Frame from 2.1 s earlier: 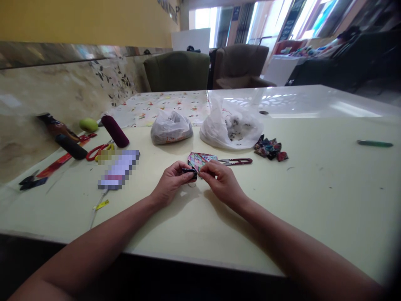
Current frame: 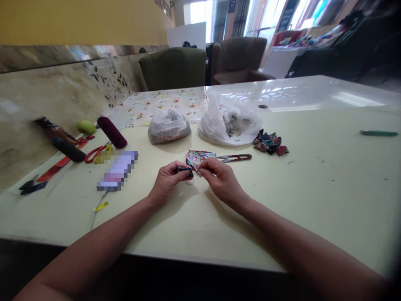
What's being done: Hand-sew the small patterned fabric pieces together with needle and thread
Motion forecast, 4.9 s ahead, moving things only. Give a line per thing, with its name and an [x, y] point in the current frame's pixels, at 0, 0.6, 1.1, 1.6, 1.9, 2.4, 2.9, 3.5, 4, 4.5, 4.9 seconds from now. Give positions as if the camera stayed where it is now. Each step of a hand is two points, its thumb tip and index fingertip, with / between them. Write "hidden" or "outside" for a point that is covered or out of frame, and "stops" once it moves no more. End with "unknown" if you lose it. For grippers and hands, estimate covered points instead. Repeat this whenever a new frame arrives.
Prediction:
left hand: [190, 172]/[189, 169] [191, 172]/[190, 170] [193, 173]/[191, 173] [192, 172]/[192, 173] [192, 171]/[191, 173] [193, 173]/[192, 174] [194, 174]/[190, 178] [192, 173]/[191, 174] [192, 173]/[191, 173] [193, 173]/[192, 175] [195, 174]/[191, 177]

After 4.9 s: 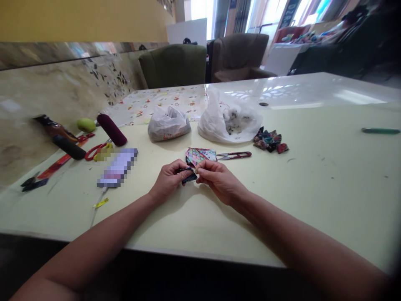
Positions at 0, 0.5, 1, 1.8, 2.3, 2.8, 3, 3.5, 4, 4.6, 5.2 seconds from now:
needle with dark thread: [195, 171] [197, 169] [194, 170] [196, 172] [202, 167] hidden hidden hidden [207, 189] hidden hidden
left hand: [194, 171]/[190, 174] [192, 170]/[189, 173] [192, 172]/[190, 174] [192, 173]/[189, 176] [191, 168]/[189, 168] [191, 167]/[189, 175] [189, 164]/[186, 174] [191, 165]/[188, 172] [186, 162]/[181, 170] [191, 164]/[186, 173] [191, 161]/[187, 173]
right hand: [196, 170]/[201, 173] [198, 168]/[202, 172] [199, 168]/[200, 173] [196, 170]/[200, 174] [202, 164]/[204, 168] [194, 176]/[197, 179] [192, 175]/[197, 179] [192, 175]/[199, 180] [193, 169]/[193, 169] [191, 177]/[199, 184] [192, 174]/[200, 180]

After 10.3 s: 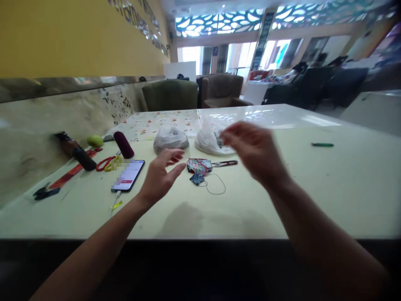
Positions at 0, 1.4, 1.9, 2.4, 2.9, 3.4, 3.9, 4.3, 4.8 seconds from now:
small dark blue patterned fabric pouch: [197, 179] [203, 172] [193, 178] [188, 180] [190, 179] [187, 173] stops
left hand: [186, 166]/[184, 156] [201, 171]/[199, 167] [190, 163]/[197, 174] [181, 162]/[191, 172] [185, 164]/[192, 177] [183, 164]/[191, 172] stops
right hand: [216, 143]/[215, 146] [203, 175]/[203, 176] [195, 182]/[196, 190] [200, 185]/[192, 180] [197, 188]/[191, 178] [232, 148]/[227, 150] [214, 147]/[216, 147] [222, 148]/[220, 147] [226, 144]/[226, 142]

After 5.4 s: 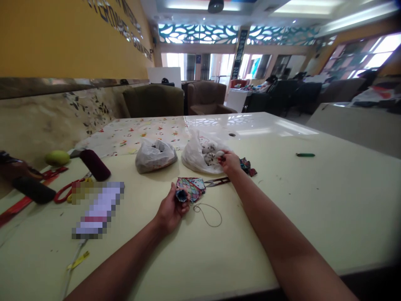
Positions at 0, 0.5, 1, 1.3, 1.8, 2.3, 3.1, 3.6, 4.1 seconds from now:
small wad of white stuffing: hidden hidden hidden hidden hidden [219, 150] [186, 196] stops
right hand: [220, 155]/[221, 151] [216, 154]/[219, 154] [213, 158]/[214, 157] [218, 156]/[219, 155] [219, 152]/[222, 150] [221, 150]/[221, 145] [192, 196]/[186, 198] [194, 198]/[184, 192] [194, 197]/[187, 195]

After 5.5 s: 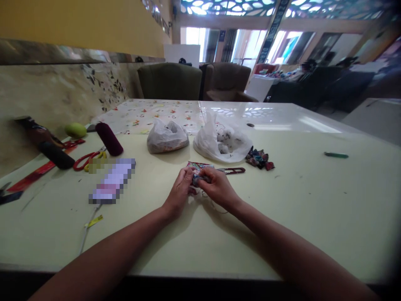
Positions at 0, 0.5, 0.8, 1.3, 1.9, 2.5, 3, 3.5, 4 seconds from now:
left hand: [192, 169]/[197, 171] [199, 178]/[196, 171] [196, 178]/[197, 175] [194, 178]/[192, 176] [191, 176]/[190, 175] [193, 169]/[194, 170] [184, 164]/[191, 169] [182, 164]/[190, 170] [181, 165]/[191, 168]
right hand: [200, 180]/[201, 183] [202, 180]/[202, 179] [200, 181]/[197, 180] [198, 179]/[196, 178] [199, 178]/[198, 177] [200, 174]/[204, 177] [198, 177]/[191, 175] stops

